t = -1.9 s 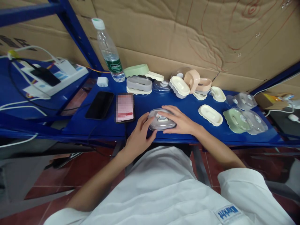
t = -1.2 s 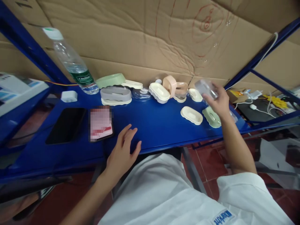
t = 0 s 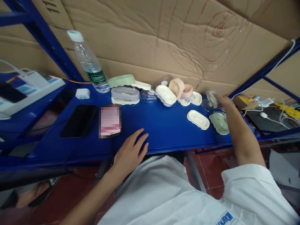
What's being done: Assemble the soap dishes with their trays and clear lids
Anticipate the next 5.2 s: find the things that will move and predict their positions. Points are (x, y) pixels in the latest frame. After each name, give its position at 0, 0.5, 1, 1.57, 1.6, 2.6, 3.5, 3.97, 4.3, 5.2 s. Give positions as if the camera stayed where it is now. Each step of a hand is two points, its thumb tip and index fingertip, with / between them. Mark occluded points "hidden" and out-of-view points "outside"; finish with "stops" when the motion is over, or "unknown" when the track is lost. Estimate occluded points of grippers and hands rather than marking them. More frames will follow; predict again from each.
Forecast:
cream soap tray: (198, 119) (198, 119) (198, 119) (156, 129) (156, 129) (156, 135) (157, 141) stops
pink slotted soap dish: (177, 88) (177, 88) (177, 88) (177, 88) (172, 86) (171, 120) (159, 133) (158, 133) stops
clear plastic lid: (208, 106) (208, 106) (203, 109) (204, 110) (204, 110) (204, 110) (204, 110) (204, 110) (200, 115) (189, 129)
right hand: (211, 93)/(213, 93) (211, 96)/(215, 94) (202, 109)/(203, 104) (170, 101)/(169, 92) (171, 97)/(171, 88) (171, 106)/(165, 102) (154, 120)/(148, 112) (156, 124)/(150, 123) (185, 101)/(184, 106) (181, 134)/(187, 120)

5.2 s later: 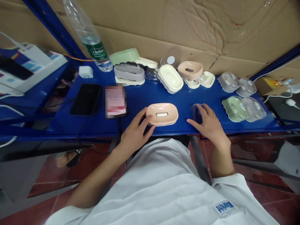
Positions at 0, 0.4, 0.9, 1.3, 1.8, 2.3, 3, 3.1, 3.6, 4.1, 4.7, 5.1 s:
pink slotted soap dish: (162, 114) (161, 114) (161, 111) (162, 113) (162, 117) (159, 116) (160, 118) (161, 118) (175, 116) (213, 97) stops
clear plastic lid: (198, 113) (166, 113) (160, 108) (162, 109) (162, 114) (160, 113) (160, 115) (161, 115) (177, 113) (215, 95) stops
gray slotted soap dish: (129, 72) (129, 72) (129, 72) (129, 72) (129, 72) (129, 72) (129, 72) (129, 72) (129, 72) (129, 72) (126, 73) (148, 92)
cream soap tray: (130, 82) (130, 82) (130, 82) (130, 82) (130, 82) (130, 82) (130, 82) (130, 82) (130, 82) (130, 82) (128, 83) (138, 97)
left hand: (152, 126)/(153, 117) (152, 126)/(147, 109) (150, 125)/(149, 109) (152, 126)/(151, 111) (151, 125)/(150, 113) (152, 126)/(149, 114) (153, 127)/(152, 114) (153, 126)/(151, 114) (153, 127)/(154, 114) (153, 127)/(155, 121) (153, 128)/(155, 122) (151, 126)/(154, 116)
right hand: (188, 118)/(196, 104) (170, 125)/(161, 115) (165, 124)/(155, 112) (166, 127)/(157, 113) (166, 130)/(157, 115) (161, 130)/(151, 116) (161, 131)/(154, 118) (161, 130)/(156, 117) (176, 126)/(173, 113) (176, 107)/(169, 98) (132, 75)/(131, 73) (152, 96)/(150, 91)

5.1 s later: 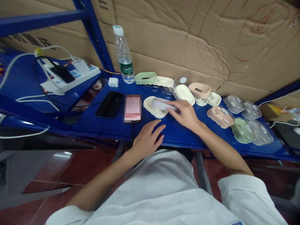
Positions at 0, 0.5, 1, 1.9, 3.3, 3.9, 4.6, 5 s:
gray slotted soap dish: (164, 104) (189, 121) (189, 123) (189, 118) (166, 116) (169, 119) stops
cream soap tray: (155, 108) (157, 107) (157, 107) (167, 117) (165, 125) (169, 129) stops
left hand: (162, 135)/(166, 126) (161, 134)/(166, 124) (162, 135)/(166, 128) (169, 137)/(175, 127) (159, 130)/(161, 120) (160, 131)/(164, 123) (161, 133)/(164, 126) (162, 133)/(164, 126)
right hand: (167, 108)/(165, 104) (189, 131)/(187, 123) (182, 103)/(185, 94) (197, 128)/(195, 123) (175, 129)/(170, 122) (177, 133)/(172, 125) (175, 117)/(170, 113) (165, 92)/(166, 88)

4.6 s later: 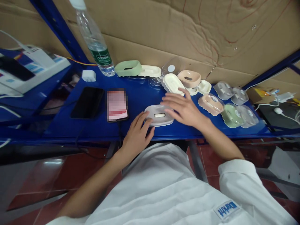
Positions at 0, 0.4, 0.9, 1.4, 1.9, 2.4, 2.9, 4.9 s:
gray slotted soap dish: (159, 115) (160, 115) (161, 116) (161, 115) (164, 121) (163, 120) (165, 121) (229, 85)
clear plastic lid: hidden hidden hidden (165, 75) (165, 118) (164, 117) (167, 118) (230, 83)
clear plastic lid: (155, 82) (151, 81) (156, 83) (158, 95) stops
left hand: (152, 128)/(154, 121) (152, 129)/(154, 122) (152, 129)/(155, 122) (153, 129)/(155, 122) (154, 130)/(149, 120) (154, 129)/(153, 116) (154, 130)/(154, 116) (155, 131)/(157, 127)
right hand: (164, 111)/(158, 106) (152, 84)/(153, 79) (159, 85)/(156, 80) (171, 73)/(164, 69) (178, 124)/(168, 119) (172, 129)/(165, 117) (166, 134)/(166, 113) (200, 83)/(203, 82)

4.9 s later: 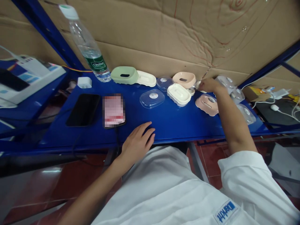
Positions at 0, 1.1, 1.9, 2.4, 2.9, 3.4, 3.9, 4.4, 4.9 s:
clear plastic lid: (152, 98) (152, 98) (152, 98) (151, 100) (150, 102) (150, 103) (161, 105) (160, 125) (161, 124)
cream soap tray: (179, 94) (157, 123) (159, 126) (160, 127) (162, 134) (160, 135) (159, 132) hidden hidden
cream soap tray: hidden (180, 94) (154, 95) (142, 93) stops
gray slotted soap dish: hidden (176, 101) (186, 98) (167, 114) (159, 124) (160, 124) (157, 123) (159, 126) (160, 125)
left hand: (153, 134)/(155, 130) (153, 134)/(156, 129) (154, 136)/(156, 134) (153, 134)/(156, 123) (154, 135)/(156, 128) (154, 135)/(157, 128) (154, 134)/(152, 126) (158, 137)/(152, 119) (156, 136)/(154, 121)
right hand: (197, 84)/(200, 83) (181, 105)/(180, 100) (166, 104)/(164, 93) (174, 125)/(169, 119) (167, 117)/(159, 109) (156, 107)/(153, 98) (163, 112)/(159, 101) (162, 135)/(158, 120) (173, 115)/(163, 104)

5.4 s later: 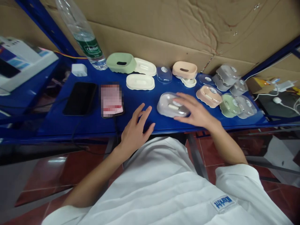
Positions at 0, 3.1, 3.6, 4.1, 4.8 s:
clear plastic lid: (173, 104) hidden (207, 77) stops
cream soap tray: (140, 82) (140, 82) (140, 82) (143, 87) (159, 107)
gray slotted soap dish: (173, 107) (206, 78) stops
pink slotted soap dish: (185, 69) (179, 66) (152, 99) (151, 112) (154, 98)
left hand: (152, 123)/(151, 108) (152, 125)/(154, 120) (151, 123)/(152, 109) (151, 124)/(154, 120) (155, 108)/(159, 101)
right hand: (176, 118)/(173, 99) (183, 78)/(184, 66) (164, 107)/(160, 104) (155, 89)/(148, 90) (168, 105)/(161, 100)

